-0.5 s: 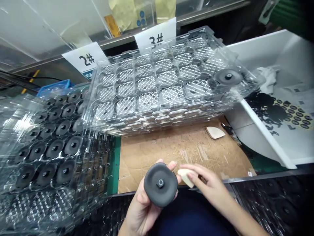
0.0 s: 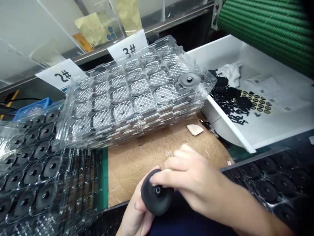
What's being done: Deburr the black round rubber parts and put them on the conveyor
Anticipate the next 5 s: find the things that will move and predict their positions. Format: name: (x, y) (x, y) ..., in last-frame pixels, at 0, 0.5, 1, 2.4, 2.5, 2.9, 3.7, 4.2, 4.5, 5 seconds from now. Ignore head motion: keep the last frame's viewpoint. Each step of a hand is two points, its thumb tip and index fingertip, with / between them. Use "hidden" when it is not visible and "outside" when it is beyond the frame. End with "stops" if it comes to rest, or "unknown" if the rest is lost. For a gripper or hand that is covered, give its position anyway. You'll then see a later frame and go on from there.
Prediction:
black round rubber part: (158, 192) (140, 198) (120, 206) (126, 204) (127, 203) (143, 181) (136, 194) (121, 202) (116, 204) (122, 198)
cream wedge-shaped sponge: (154, 193) (121, 235) hidden hidden (147, 164) (169, 162) (123, 195) (107, 222) (103, 235) (120, 219)
right hand: (162, 188)/(149, 194) outside (136, 213)/(116, 218) (124, 201)/(111, 208) (151, 165)/(141, 161) (171, 169)/(164, 160) (139, 191)/(126, 182) (105, 224)/(92, 223) (97, 231)/(87, 235) (95, 226)/(83, 218)

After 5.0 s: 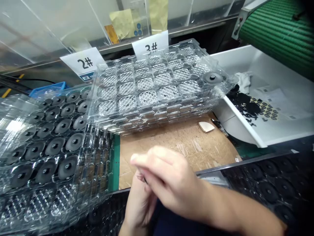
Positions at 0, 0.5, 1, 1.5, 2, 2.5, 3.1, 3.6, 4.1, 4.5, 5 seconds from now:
black round rubber part: (157, 167) (171, 159) (177, 147) (181, 154) (168, 162) (167, 169) (167, 179) (167, 189) (161, 179) (157, 172) (157, 173)
cream wedge-shaped sponge: (162, 179) (172, 170) (183, 161) (176, 165) (179, 165) (163, 184) (151, 196) (174, 158) (173, 157) stops
left hand: (153, 173)/(151, 155) (161, 170)/(150, 150) (157, 159)/(154, 145) (162, 167)/(155, 147) (154, 172)/(155, 150) (160, 174)/(158, 156) unknown
right hand: (151, 175)/(137, 170) (178, 174)/(166, 175) (185, 155)/(179, 155) (185, 162)/(176, 160) (180, 162)/(175, 161) (167, 184)/(157, 186) (168, 196)/(155, 201) (175, 156)/(167, 158) (169, 171)/(156, 173) (176, 152)/(170, 148) (178, 158)/(173, 156)

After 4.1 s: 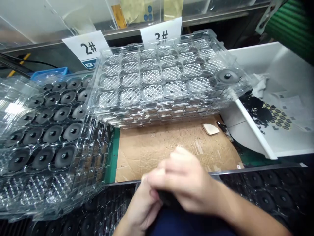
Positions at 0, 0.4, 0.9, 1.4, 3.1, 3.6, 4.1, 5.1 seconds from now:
black round rubber part: (160, 188) (156, 179) (156, 182) (165, 195) outside outside outside hidden
right hand: (168, 176)/(154, 176) (176, 152)/(170, 147) (178, 160)/(172, 157) (176, 192)/(175, 182) unknown

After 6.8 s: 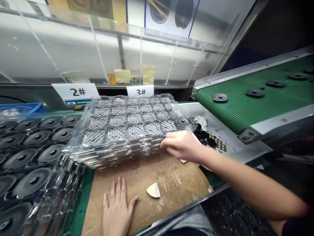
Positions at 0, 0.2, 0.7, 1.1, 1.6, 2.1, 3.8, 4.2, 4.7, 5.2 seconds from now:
cream wedge-shaped sponge: (154, 191) (154, 191) (154, 191) (154, 191) (154, 191) (152, 198) outside (163, 205) hidden hidden
black round rubber part: (220, 98) (219, 98) (217, 98) (204, 133) (175, 218) (119, 210) outside (168, 224) (163, 216) (158, 208)
left hand: (132, 195)/(122, 179) (134, 195)/(124, 180) (134, 195)/(124, 180) (125, 203)/(118, 186) (176, 234)/(175, 200) (112, 219)/(118, 196) (158, 222)/(174, 235) (165, 224)/(172, 208) unknown
right hand: (166, 145)/(163, 147) (198, 99)/(197, 103) (211, 100)/(226, 111) unknown

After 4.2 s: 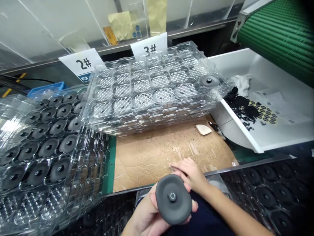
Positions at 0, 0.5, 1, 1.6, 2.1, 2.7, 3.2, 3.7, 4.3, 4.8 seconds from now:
cream wedge-shaped sponge: (176, 169) hidden hidden (144, 175) (151, 192) (170, 172) (178, 154) (179, 152) (158, 168) (155, 172)
black round rubber part: (173, 199) (168, 189) (163, 181) (147, 179) (147, 176) (150, 171) (152, 163) (147, 165) (146, 171) (143, 171)
right hand: (177, 166)/(171, 164) (173, 180)/(162, 181) (166, 166)/(153, 169) (159, 171)/(147, 163) (144, 189)/(134, 195) (175, 171)/(165, 166) (176, 163)/(174, 151) (179, 149)/(174, 147) (162, 179)/(152, 172) (159, 179)/(149, 175)

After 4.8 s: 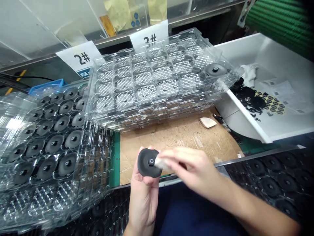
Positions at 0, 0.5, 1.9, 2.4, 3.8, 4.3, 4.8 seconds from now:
cream wedge-shaped sponge: (163, 163) (157, 178) (162, 156) (172, 144) (188, 160) (183, 165) (174, 174)
black round rubber part: (150, 163) (150, 163) (157, 162) (155, 160) (165, 177) (165, 175) (164, 174)
left hand: (151, 171)/(142, 152) (150, 167)/(142, 150) (151, 169)/(150, 150) (148, 168)/(151, 151) (157, 182)/(165, 157) unknown
right hand: (167, 171)/(157, 167) (166, 175)/(153, 171) (167, 153)/(158, 152) (173, 149)/(164, 139) (190, 158)/(182, 153) (179, 184)/(164, 192) (182, 182)/(164, 173)

